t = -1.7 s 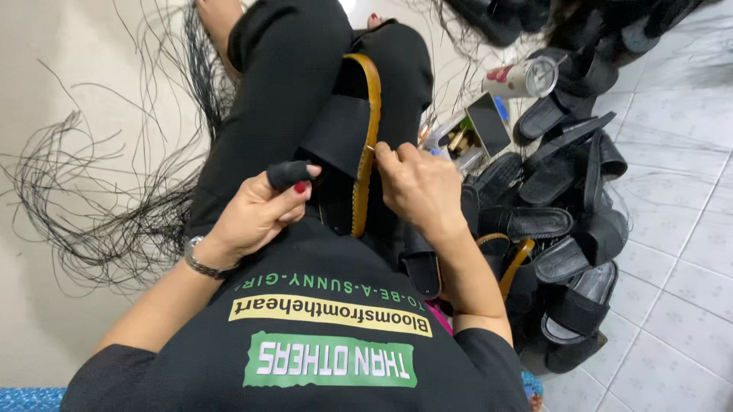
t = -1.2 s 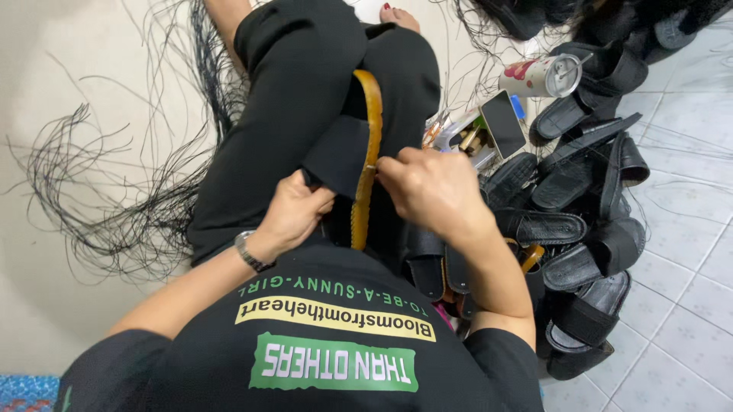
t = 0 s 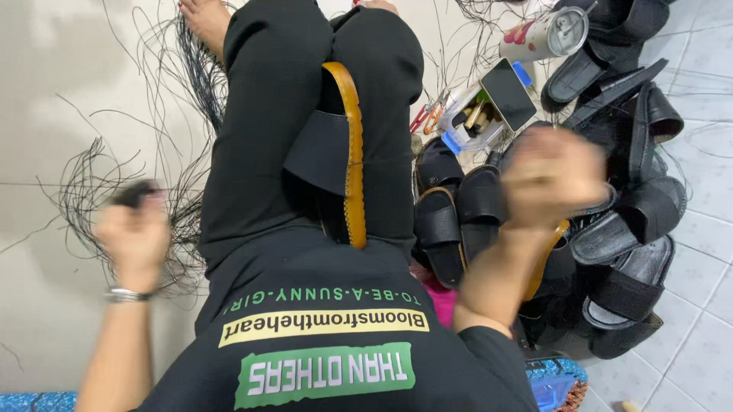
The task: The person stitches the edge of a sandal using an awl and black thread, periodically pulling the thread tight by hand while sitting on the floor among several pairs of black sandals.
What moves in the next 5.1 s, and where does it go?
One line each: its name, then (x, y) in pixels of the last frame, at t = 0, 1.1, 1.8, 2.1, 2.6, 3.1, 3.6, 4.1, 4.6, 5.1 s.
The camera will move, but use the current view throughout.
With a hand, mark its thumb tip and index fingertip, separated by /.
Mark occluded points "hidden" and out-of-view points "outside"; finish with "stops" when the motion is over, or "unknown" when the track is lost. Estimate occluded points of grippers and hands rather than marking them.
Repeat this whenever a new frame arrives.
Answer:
black sandal with tan sole: (332, 154) (332, 154) (332, 154) (351, 155) (335, 155) stops
wooden-handled awl: (543, 174) (392, 179) (393, 164) (393, 178) (382, 164) (374, 152) (432, 191) (443, 168) (456, 189) outside
black stitching thread: (235, 184) hidden hidden hidden hidden hidden (283, 176) (285, 182) (393, 167) (393, 157)
left hand: (148, 195)/(143, 204) (307, 237)/(285, 255) (333, 216)/(311, 115) (362, 211)/(339, 146) (335, 207)/(295, 132) (315, 201)/(315, 192) (278, 189)/(273, 172) (280, 186)/(274, 170) (277, 186)/(269, 169) (107, 217)/(95, 205)
right hand: (536, 149)/(533, 131) (363, 166)/(365, 173) (388, 169)/(358, 151) (400, 184)/(370, 155) (374, 183)/(359, 147) (373, 157)/(371, 160) (433, 197)/(415, 186) (402, 166)/(404, 155) (426, 181)/(421, 189) outside/(718, 192)

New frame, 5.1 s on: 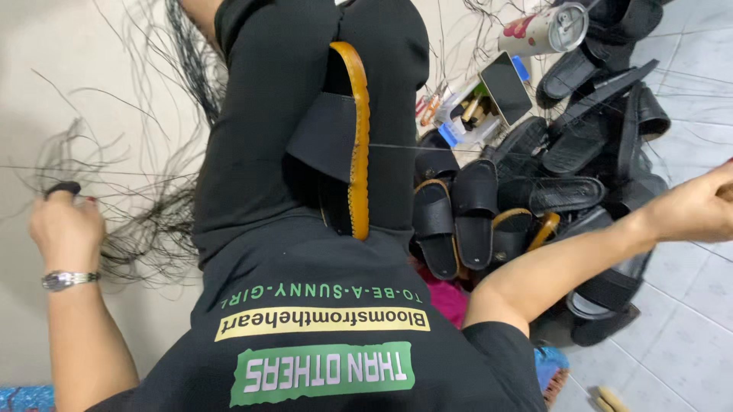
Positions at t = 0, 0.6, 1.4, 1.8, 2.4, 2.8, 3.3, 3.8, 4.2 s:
wooden-handled awl: (725, 192) (404, 166) (401, 154) (400, 158) (393, 153) (369, 138) (406, 161) stops
black stitching thread: (395, 147) (372, 149) hidden hidden hidden hidden hidden hidden hidden
left hand: (88, 199)/(75, 186) (293, 194)/(280, 198) (274, 166)/(223, 163) (349, 204)/(318, 132) (361, 202)/(330, 114) (351, 183)/(330, 83) (270, 116)/(236, 62) (273, 104)/(235, 48) (278, 104)/(241, 50)
right hand: outside/(709, 191) (376, 156)/(376, 156) (396, 158)/(369, 136) (406, 179)/(370, 139) (388, 169)/(370, 139) (352, 164)/(350, 129) (473, 110)/(470, 104) (470, 111)/(470, 114) (465, 110)/(469, 114)

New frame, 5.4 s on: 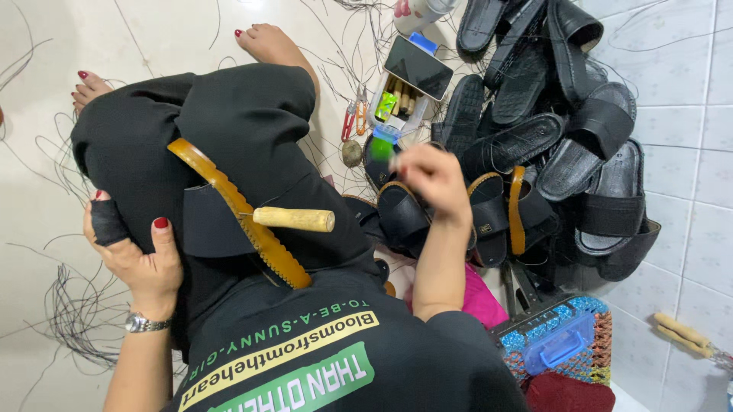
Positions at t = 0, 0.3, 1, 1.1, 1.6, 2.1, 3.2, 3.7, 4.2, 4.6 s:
green lollipop with white stick: (384, 150) hidden hidden hidden outside (357, 404) (390, 109) stops
left hand: (158, 223)/(101, 199) (162, 225)/(106, 201) (164, 223)/(106, 202) (163, 222)/(106, 201) (166, 220)/(109, 200) (163, 221)/(107, 199) (160, 218)/(104, 193) (157, 219)/(105, 197) (203, 286)/(187, 301) (199, 316)/(192, 302)
right hand: (402, 169)/(396, 171) (433, 408)/(438, 399) outside outside outside (421, 289)/(390, 284) (399, 125)/(394, 133) (405, 122)/(408, 119) (358, 175)/(349, 156) (277, 239)/(252, 242)

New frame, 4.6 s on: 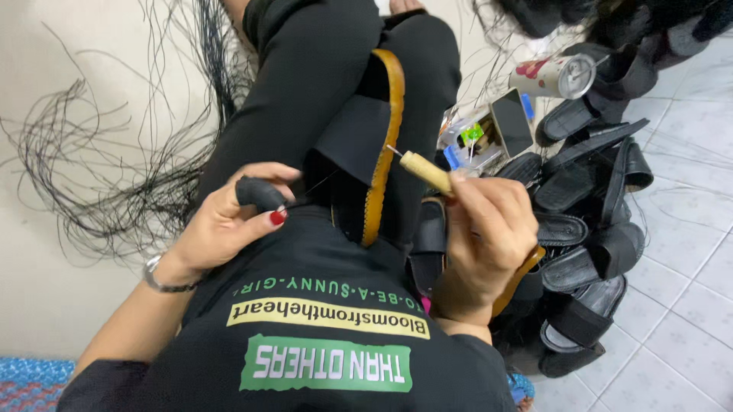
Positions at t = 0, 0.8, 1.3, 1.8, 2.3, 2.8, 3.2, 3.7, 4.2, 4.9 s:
black sandal with tan sole: (364, 144) (364, 144) (364, 144) (373, 151) (372, 152) (363, 160) (372, 161) (372, 156) (371, 146) (371, 146)
wooden-handled awl: (424, 171) (444, 181) (412, 165) (427, 167) (432, 166) (433, 184) (433, 184) (421, 174) (422, 168) (441, 185)
black stitching thread: (317, 184) (335, 192) (331, 208) hidden hidden hidden hidden hidden hidden (338, 200)
left hand: (286, 213)/(287, 197) (327, 197)/(327, 190) (328, 189)/(328, 191) (335, 187)/(333, 177) (345, 190)/(341, 182) (293, 182)/(243, 87) (364, 217)/(354, 143) (379, 216)/(343, 154) (314, 201)/(291, 157) (334, 219)/(335, 208)
right hand: (445, 189)/(440, 179) (344, 184)/(341, 178) (390, 170)/(393, 151) (427, 178)/(411, 164) (436, 177)/(416, 160) (427, 186)/(402, 162) (431, 198)/(401, 165) (422, 185)/(393, 157) (406, 172)/(405, 156) (344, 211)/(339, 204)

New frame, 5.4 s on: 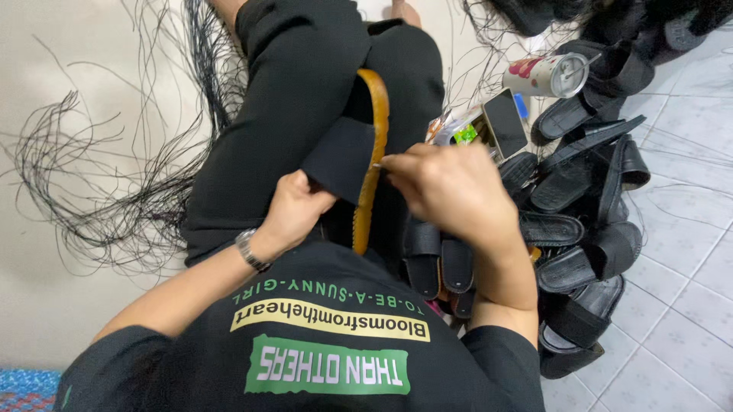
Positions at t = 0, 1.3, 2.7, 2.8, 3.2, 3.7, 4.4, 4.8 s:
wooden-handled awl: (399, 171) (396, 177) (426, 192) (426, 192) (404, 171) (402, 180) (405, 177) (398, 176)
left hand: (339, 191)/(337, 183) (341, 200)/(332, 204) (314, 216)/(319, 207) (316, 216)/(321, 208) (332, 184)/(321, 192) (325, 194)/(320, 192) (277, 185)/(233, 99) (358, 208)/(359, 123)
right hand: (397, 180)/(389, 168) (399, 186)/(374, 163) (331, 206)/(331, 206) (327, 204)/(329, 203) (391, 172)/(390, 169) (401, 183)/(385, 167) (404, 189)/(387, 164) (391, 176)/(378, 160)

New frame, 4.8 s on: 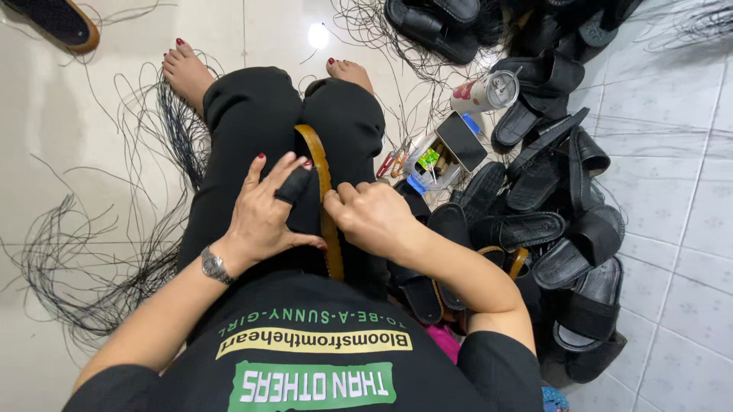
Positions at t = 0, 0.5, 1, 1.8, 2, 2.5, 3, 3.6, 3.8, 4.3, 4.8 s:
black sandal with tan sole: (313, 203) (299, 197) (299, 197) (299, 202) (299, 201) (302, 203) (299, 199) (292, 197) (292, 197) (292, 197) (305, 199)
wooden-handled awl: (346, 206) (391, 219) (384, 215) (371, 208) (362, 206) (344, 207) (342, 201) (348, 205) (352, 208) (364, 216) (337, 198)
left hand: (326, 243)/(306, 168) (256, 275)/(263, 261) (281, 245)/(281, 247) (285, 238)/(278, 244) (293, 238)/(288, 233) (310, 257)/(310, 236) (293, 246)/(295, 232) (288, 242)/(285, 237) (269, 242)/(271, 236) (282, 263)/(283, 255) (307, 232)/(306, 224)
right hand: (345, 208)/(330, 197) (320, 223)/(303, 209) (324, 206)/(319, 199) (375, 212)/(354, 197) (363, 211)/(337, 200) (348, 212)/(328, 203) (338, 206)/(339, 202) (350, 213)/(345, 205) (341, 218)/(337, 215) (276, 247)/(283, 241) (341, 207)/(345, 195)

